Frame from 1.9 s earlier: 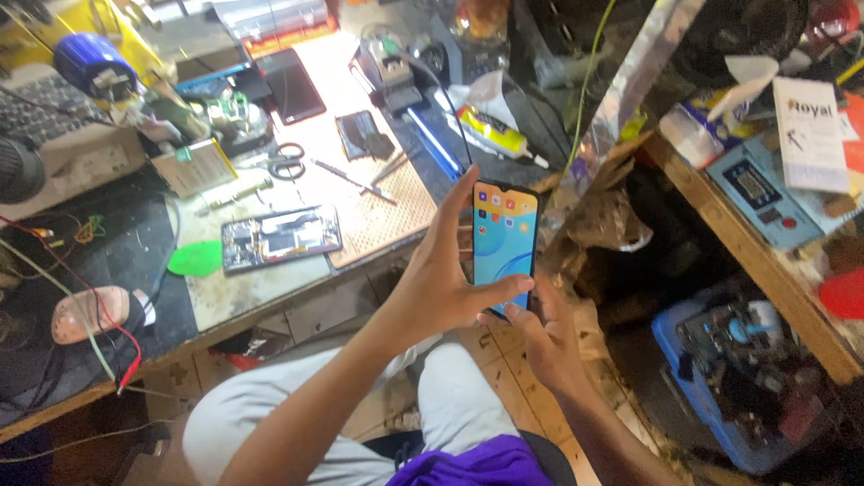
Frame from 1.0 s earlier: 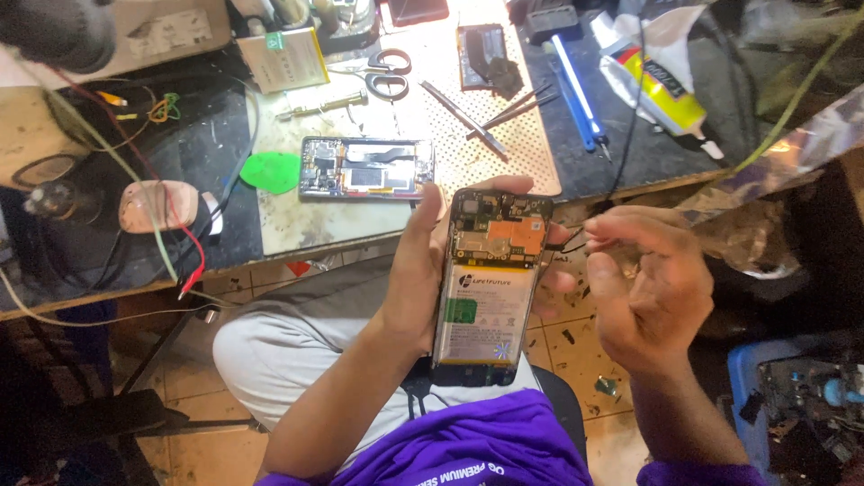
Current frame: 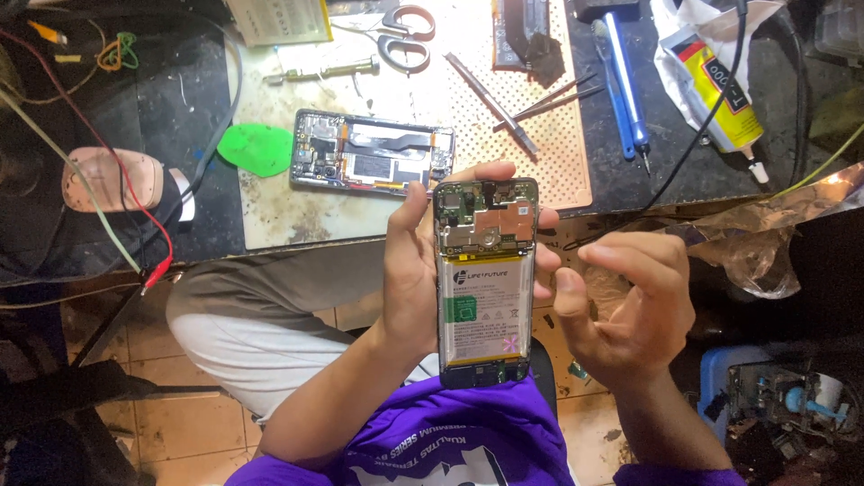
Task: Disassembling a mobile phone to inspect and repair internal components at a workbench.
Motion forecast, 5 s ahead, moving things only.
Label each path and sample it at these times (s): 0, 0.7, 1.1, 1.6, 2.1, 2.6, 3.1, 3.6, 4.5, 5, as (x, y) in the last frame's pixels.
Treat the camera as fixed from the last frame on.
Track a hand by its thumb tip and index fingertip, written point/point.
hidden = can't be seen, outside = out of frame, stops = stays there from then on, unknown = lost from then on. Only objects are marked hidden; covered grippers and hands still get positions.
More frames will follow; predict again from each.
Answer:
smartphone with exposed battery: (486, 281) (484, 295) (481, 291) (474, 297) (452, 283) (461, 301) (470, 304) (472, 305) (476, 306) (478, 301)
left hand: (419, 182)/(509, 175) (413, 210)/(507, 197) (424, 226)/(503, 202) (421, 208)/(505, 201) (371, 202)/(459, 180) (380, 218)/(474, 205) (479, 254)/(479, 201) (485, 252)/(487, 211) (488, 259)/(492, 218) (488, 265)/(488, 225)
right hand: (573, 266)/(599, 256) (544, 283)/(583, 274) (523, 272)/(543, 263) (534, 284)/(575, 254) (522, 319)/(516, 307) (530, 291)/(543, 284) (528, 291)/(536, 213) (537, 281)/(528, 229) (530, 273)/(546, 230) (530, 266)/(541, 234)

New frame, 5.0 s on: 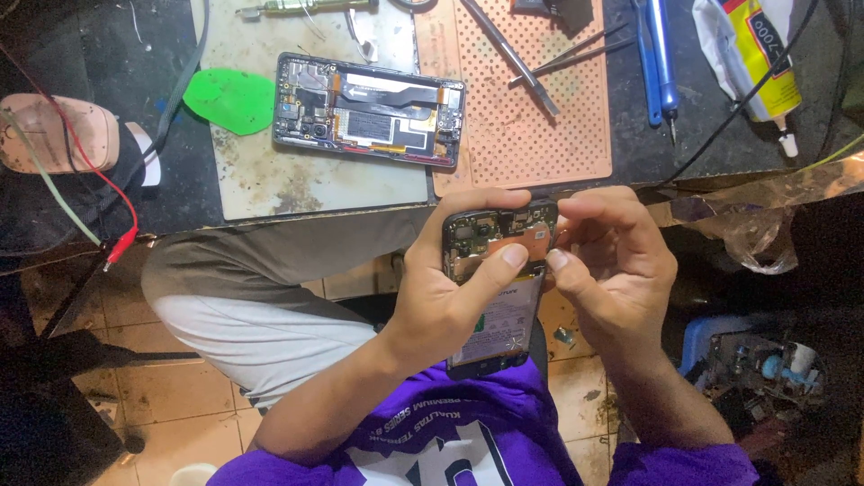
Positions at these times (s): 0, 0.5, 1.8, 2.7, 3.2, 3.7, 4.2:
left hand: (515, 250)/(516, 204) (516, 249)/(517, 205) (526, 251)/(527, 205) (523, 264)/(523, 217) (514, 268)/(517, 222) (512, 284)/(517, 232) (518, 284)/(524, 237)
right hand: (554, 248)/(569, 213) (554, 248)/(567, 212) (567, 244)/(573, 230) (567, 253)/(571, 251) (546, 290)/(549, 250) (539, 303)/(544, 250) (539, 301)/(547, 250)

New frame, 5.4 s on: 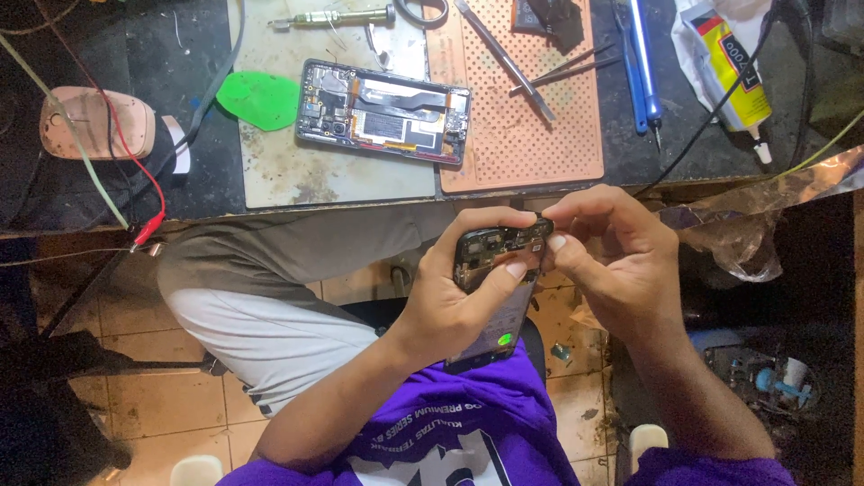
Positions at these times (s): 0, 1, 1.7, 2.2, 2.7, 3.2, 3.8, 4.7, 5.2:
smartphone with exposed battery: (497, 290) (485, 273) (414, 331) (389, 333) (387, 333) (386, 334) (376, 323) (367, 319) (358, 314)
dark disassembled phone chassis: (383, 112) (383, 112) (383, 112) (369, 113) (466, 100) outside outside outside outside
left hand: (520, 264)/(526, 224) (518, 228)/(514, 178) (439, 282)/(435, 250) (415, 287)/(413, 255) (412, 286)/(413, 256) (411, 286)/(414, 256) (401, 276)/(404, 263) (387, 270)/(393, 238) (317, 235)/(394, 236)
right hand: (550, 238)/(553, 219) (461, 471)/(459, 427) (443, 319)/(427, 318) (407, 161)/(400, 88) (489, 153)/(523, 98) outside outside (467, 332)/(494, 367) (458, 316)/(484, 356)

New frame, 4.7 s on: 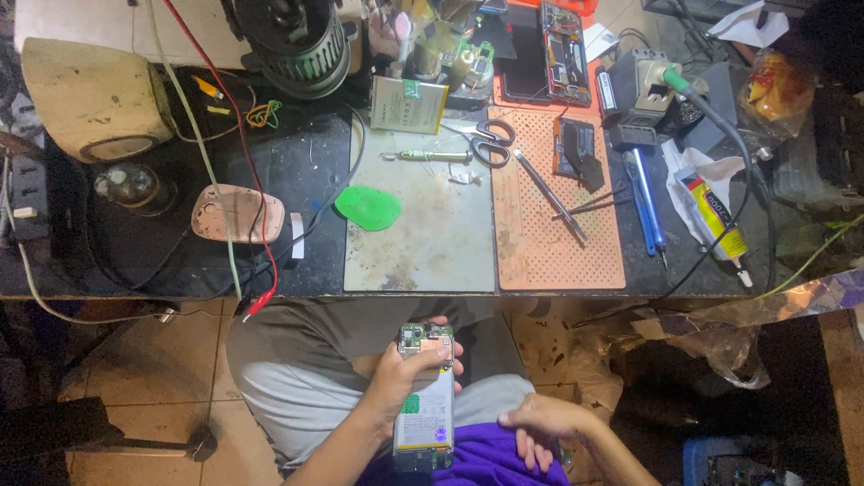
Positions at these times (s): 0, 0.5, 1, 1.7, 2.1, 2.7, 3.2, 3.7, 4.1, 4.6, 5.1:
smartphone with exposed battery: (424, 397) (424, 391) (428, 391) (414, 372) (412, 369) (425, 390) (421, 406) (407, 372) (415, 377) (421, 387) (419, 386)
clear plastic hinged box: hidden hidden hidden hidden hidden (119, 226) (137, 177) (156, 185) (413, 209) (508, 206) (499, 225)
white phone back cover: hidden hidden hidden hidden hidden (116, 221) (144, 181) (156, 188) (412, 213) (507, 209) (499, 225)
left hand: (448, 351)/(447, 322) (394, 316)/(457, 321) (402, 319)/(456, 319) (371, 309)/(432, 296) (363, 307)/(425, 296) (362, 300)/(410, 297) (102, 230)/(163, 224) (158, 248)/(194, 242) (382, 304)/(427, 305) (389, 310)/(439, 312) (389, 309)/(439, 311)
right hand: (497, 420)/(524, 458) (489, 402)/(514, 445) (488, 399)/(506, 419) (446, 361)/(433, 344) (422, 379)/(449, 320) (361, 306)/(377, 236) (201, 158)/(247, 134) (218, 121)/(248, 131) (487, 168)/(496, 170) (556, 172)/(560, 164) (559, 216)/(557, 213)

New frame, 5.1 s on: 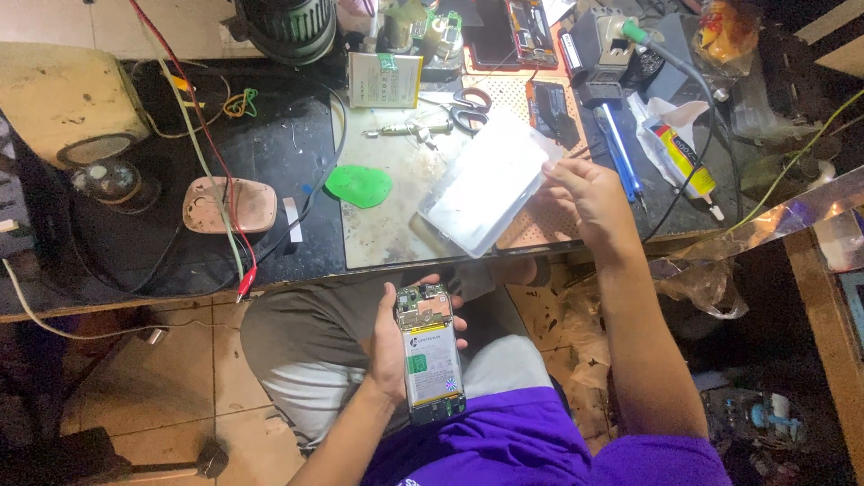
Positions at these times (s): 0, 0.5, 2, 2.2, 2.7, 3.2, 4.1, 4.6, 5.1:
clear plastic hinged box: (489, 182) (524, 182) (476, 160) (478, 174) (474, 157) (476, 166) (483, 191) (476, 196) (476, 196)
white phone back cover: (489, 182) (523, 184) hidden hidden hidden hidden (477, 186) (477, 186) (470, 188)
right hand: (543, 169)/(540, 168) (570, 141)/(562, 141) (536, 178)/(523, 145) (527, 208)/(518, 173) (501, 171)/(480, 136) (451, 188)/(447, 150) (474, 200)/(487, 128) (488, 222)/(474, 184) (454, 227)/(449, 210)

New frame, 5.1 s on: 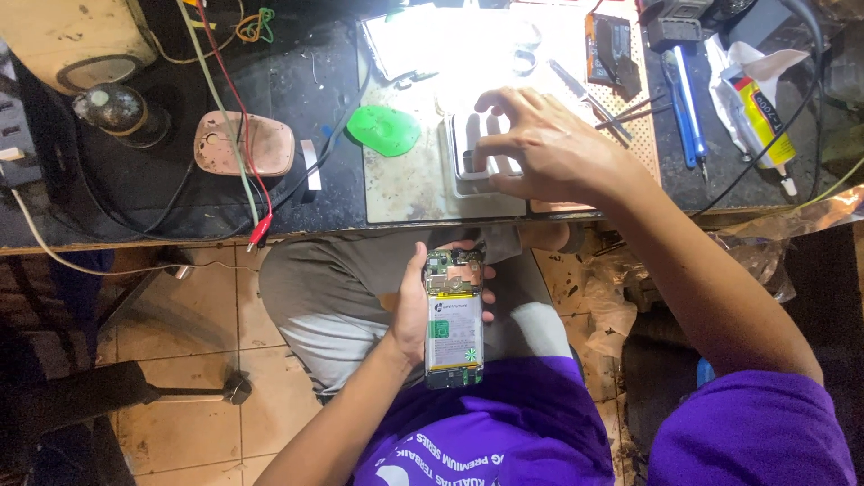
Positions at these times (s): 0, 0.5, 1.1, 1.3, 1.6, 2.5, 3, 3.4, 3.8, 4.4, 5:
white phone back cover: (513, 144) (511, 144) (514, 145) (517, 129) (525, 100) (578, 98) (535, 85) (502, 74) (502, 74) hidden hidden
left hand: (421, 242)/(473, 248) (422, 244)/(473, 248) (426, 245)/(476, 249) (418, 242)/(471, 249) (422, 243)/(475, 246) (423, 244)/(474, 248) (424, 244)/(477, 248) (423, 243)/(476, 247) (429, 247)/(482, 252) (430, 246)/(485, 254) (438, 252)/(488, 255)
right hand: (489, 188)/(485, 168) (493, 186)/(492, 172) (498, 187)/(488, 176) (504, 166)/(492, 142) (552, 114)/(539, 108) (596, 60)/(596, 55) unknown

